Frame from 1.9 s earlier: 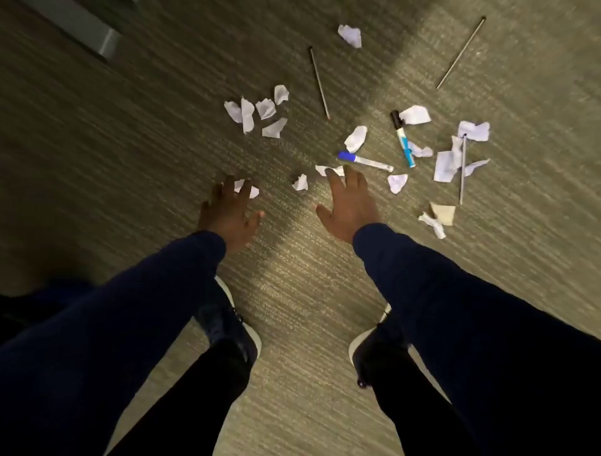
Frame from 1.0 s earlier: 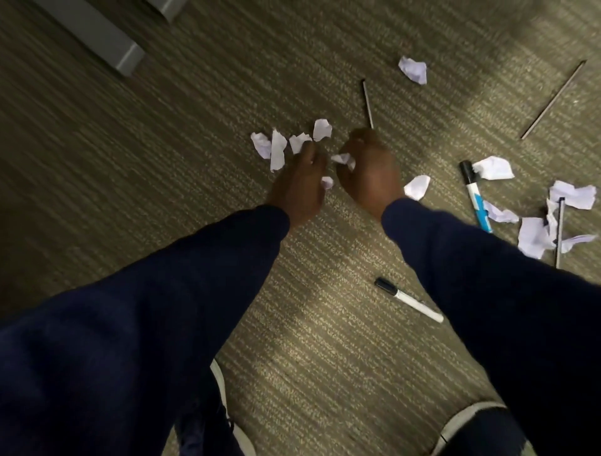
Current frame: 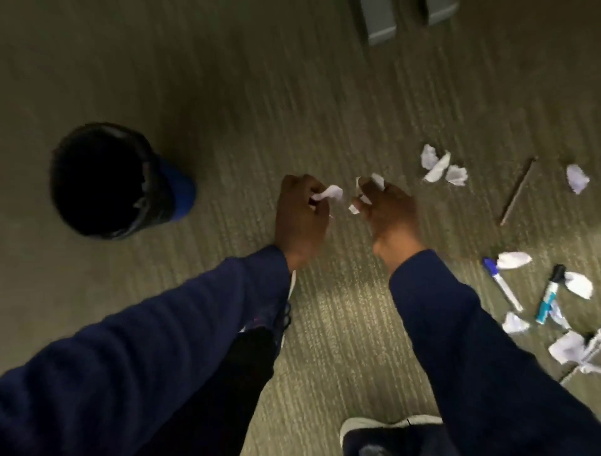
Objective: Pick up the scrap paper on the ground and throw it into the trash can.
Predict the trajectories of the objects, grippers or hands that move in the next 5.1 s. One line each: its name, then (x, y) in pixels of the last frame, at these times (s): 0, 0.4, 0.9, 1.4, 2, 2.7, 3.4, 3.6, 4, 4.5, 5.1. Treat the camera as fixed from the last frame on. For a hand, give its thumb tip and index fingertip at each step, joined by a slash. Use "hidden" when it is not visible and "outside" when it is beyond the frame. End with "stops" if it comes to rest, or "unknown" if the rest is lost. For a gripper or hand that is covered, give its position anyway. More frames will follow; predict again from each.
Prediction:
white paper scrap: (328, 194) (48, 169) hidden hidden hidden hidden hidden hidden hidden hidden hidden
small white paper scrap: (358, 205) (89, 172) hidden hidden hidden hidden hidden hidden hidden hidden hidden
white paper scrap: (377, 181) (95, 136) hidden hidden hidden hidden hidden hidden hidden hidden hidden
crumpled white paper scrap: (456, 175) (456, 175) (456, 175) (456, 175) (443, 190) (179, 159) hidden hidden hidden hidden hidden
long white paper scrap: (438, 167) (438, 167) (438, 167) (438, 167) (329, 169) (145, 172) hidden hidden hidden hidden hidden
white paper scrap: (429, 156) (429, 156) (429, 156) (429, 156) (314, 157) (116, 160) hidden hidden hidden hidden hidden
white paper scrap: (514, 260) (514, 260) (514, 260) (514, 260) (514, 260) (514, 260) (514, 260) (514, 260) (514, 260) (524, 261) (587, 320)
white paper scrap: (515, 323) (515, 323) (515, 323) (515, 323) (515, 323) (515, 323) (515, 323) (515, 323) (515, 323) (512, 323) (542, 383)
left hand: (317, 198)/(318, 196) (53, 167)/(58, 168) (145, 174)/(147, 167) (404, 185)/(404, 168) (422, 179)/(431, 171) (131, 157)/(134, 152) (257, 180)/(248, 183) (407, 232)/(396, 219) (539, 330)/(536, 307) (511, 280)/(526, 263) (567, 335)/(577, 321)
right hand: (360, 180)/(359, 181) (70, 149)/(81, 154) (150, 156)/(146, 159) (430, 195)/(435, 193) (447, 192)/(448, 183) (168, 154)/(170, 163) (275, 218)/(292, 201) (400, 266)/(414, 248) (519, 366)/(533, 356) (509, 344)/(509, 326) (515, 392)/(539, 387)

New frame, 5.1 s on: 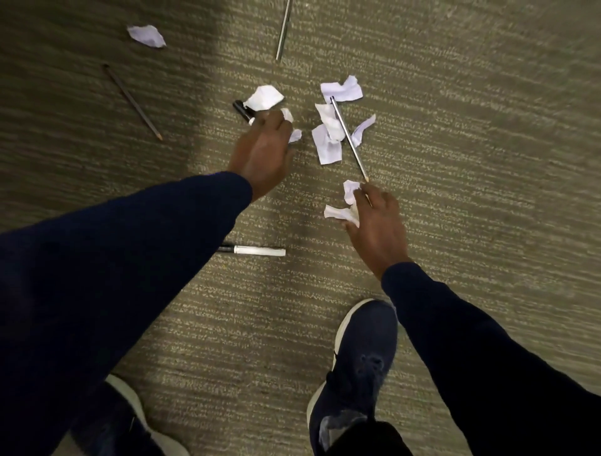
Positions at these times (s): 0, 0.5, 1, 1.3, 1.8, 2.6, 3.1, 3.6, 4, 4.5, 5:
white paper scrap: (285, 116) (206, 135) (68, 168) outside outside hidden hidden hidden hidden hidden hidden
white paper scrap: (351, 191) (283, 188) (150, 183) outside outside hidden hidden hidden hidden hidden hidden
narrow white paper scrap: (295, 135) (225, 154) (106, 185) outside outside hidden hidden hidden hidden hidden hidden
white paper scrap: (342, 90) (342, 90) (342, 90) (342, 90) (342, 90) (342, 90) (342, 90) (331, 95) (339, 54) hidden hidden
white paper scrap: (330, 121) (330, 121) (330, 121) (330, 121) (330, 121) (330, 121) (330, 121) (330, 121) (330, 121) (333, 128) (358, 100)
square white paper scrap: (326, 145) (326, 145) (326, 145) (326, 145) (326, 145) (326, 145) (326, 145) (326, 145) (326, 145) (339, 154) (319, 143)
yellow paper scrap: (345, 200) (344, 201) (165, 206) outside outside hidden hidden hidden hidden hidden hidden
twisted white paper scrap: (340, 214) (329, 197) (136, 213) outside outside hidden hidden hidden hidden hidden hidden
left hand: (289, 146)/(285, 126) (287, 121)/(292, 117) (61, 177)/(54, 147) outside outside outside (253, 114)/(247, 102) (265, 105)/(274, 84) (284, 116)/(293, 103) (336, 146)/(321, 119) (309, 136)/(306, 135)
right hand: (349, 223)/(356, 196) (342, 203)/(343, 196) (132, 210)/(132, 185) outside outside outside (277, 120)/(276, 98) (318, 114)/(324, 84) (339, 48)/(332, 55) (331, 123)/(316, 108) (373, 100)/(361, 97)

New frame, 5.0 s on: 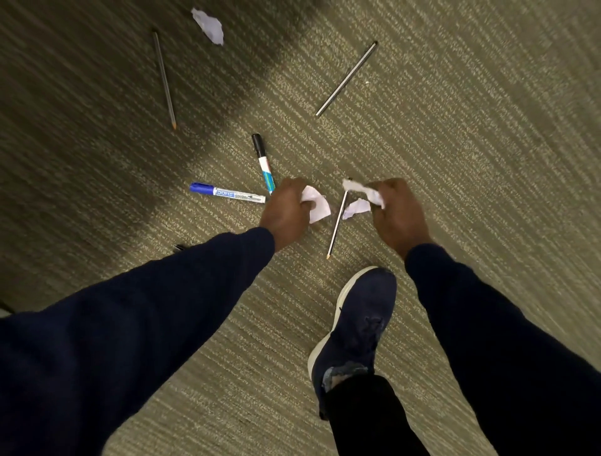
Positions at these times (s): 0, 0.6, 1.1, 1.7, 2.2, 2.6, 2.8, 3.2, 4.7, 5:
crumpled white paper scrap: (208, 26) (208, 26) (208, 26) (208, 26) (208, 26) (208, 26) (208, 26) (208, 26) outside hidden
white paper scrap: hidden (210, 200) outside outside outside hidden hidden hidden hidden hidden
white paper scrap: (364, 192) (381, 190) (136, 107) outside outside hidden hidden hidden hidden hidden
square white paper scrap: (316, 204) (241, 210) (81, 155) (45, 145) (45, 145) (45, 145) (45, 145) (66, 136) outside hidden
narrow white paper scrap: (356, 209) (365, 197) (150, 145) outside hidden hidden hidden hidden hidden hidden
left hand: (308, 202)/(306, 199) (218, 206)/(211, 209) outside outside outside outside outside (99, 156)/(77, 114) outside outside
right hand: (374, 203)/(367, 193) (374, 207)/(372, 212) (147, 140)/(120, 153) outside outside outside outside (196, 87)/(195, 37) outside outside

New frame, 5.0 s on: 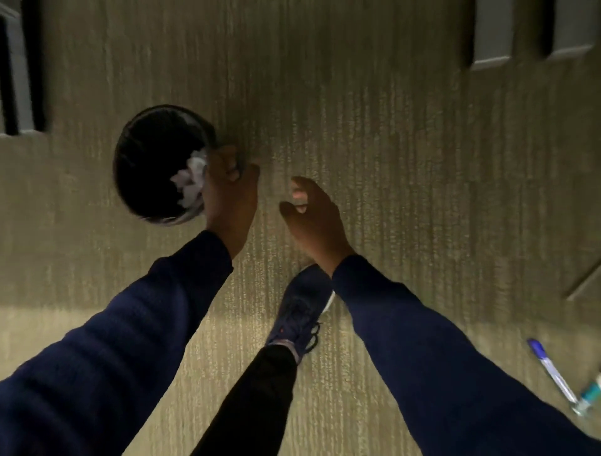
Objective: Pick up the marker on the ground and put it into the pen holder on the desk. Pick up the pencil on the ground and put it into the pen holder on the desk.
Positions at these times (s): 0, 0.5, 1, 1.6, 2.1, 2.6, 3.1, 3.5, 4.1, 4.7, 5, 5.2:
blue-capped white marker: (552, 370) (552, 370) (561, 382) (484, 315) (561, 341) hidden hidden hidden hidden hidden hidden hidden
black-capped teal marker: (589, 397) (589, 397) outside (489, 387) outside hidden hidden hidden hidden hidden hidden hidden
black-capped white marker: (473, 390) (473, 390) (473, 390) (472, 383) outside hidden hidden hidden hidden hidden hidden hidden
left hand: (256, 162)/(245, 161) (539, 340)/(538, 338) (565, 378)/(577, 371) (485, 324)/(480, 322) (579, 354)/(578, 350) unknown
right hand: (282, 202)/(291, 180) (538, 379)/(540, 362) outside (493, 405)/(505, 391) outside unknown

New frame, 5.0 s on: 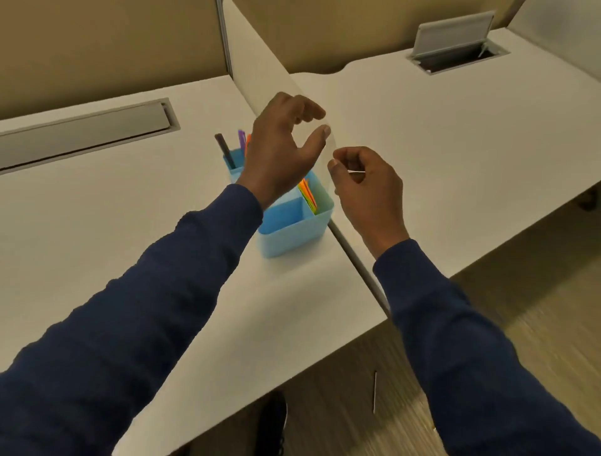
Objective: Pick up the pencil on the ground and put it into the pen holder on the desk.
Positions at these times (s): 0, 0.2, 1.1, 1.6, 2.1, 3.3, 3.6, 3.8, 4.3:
sharpened dark pencil: (375, 392) (375, 392) (375, 392) (376, 392) (387, 401) outside (528, 454) (442, 372) (282, 152)
blunt striped pencil: (447, 418) (447, 418) (447, 418) (447, 418) (452, 413) outside outside (450, 382) (284, 159)
sharpened striped pencil: outside outside outside outside (446, 423) outside outside (587, 401) (371, 157)
left hand: (326, 126)/(320, 115) (440, 238)/(434, 228) (395, 445)/(387, 445) (375, 402)/(380, 399) (386, 403)/(388, 403) outside outside (458, 374)/(481, 369) (285, 161)/(292, 148)
right hand: (337, 158)/(337, 154) (435, 253)/(431, 246) outside outside (440, 422)/(440, 424) outside outside (595, 413)/(565, 394) (344, 183)/(341, 177)

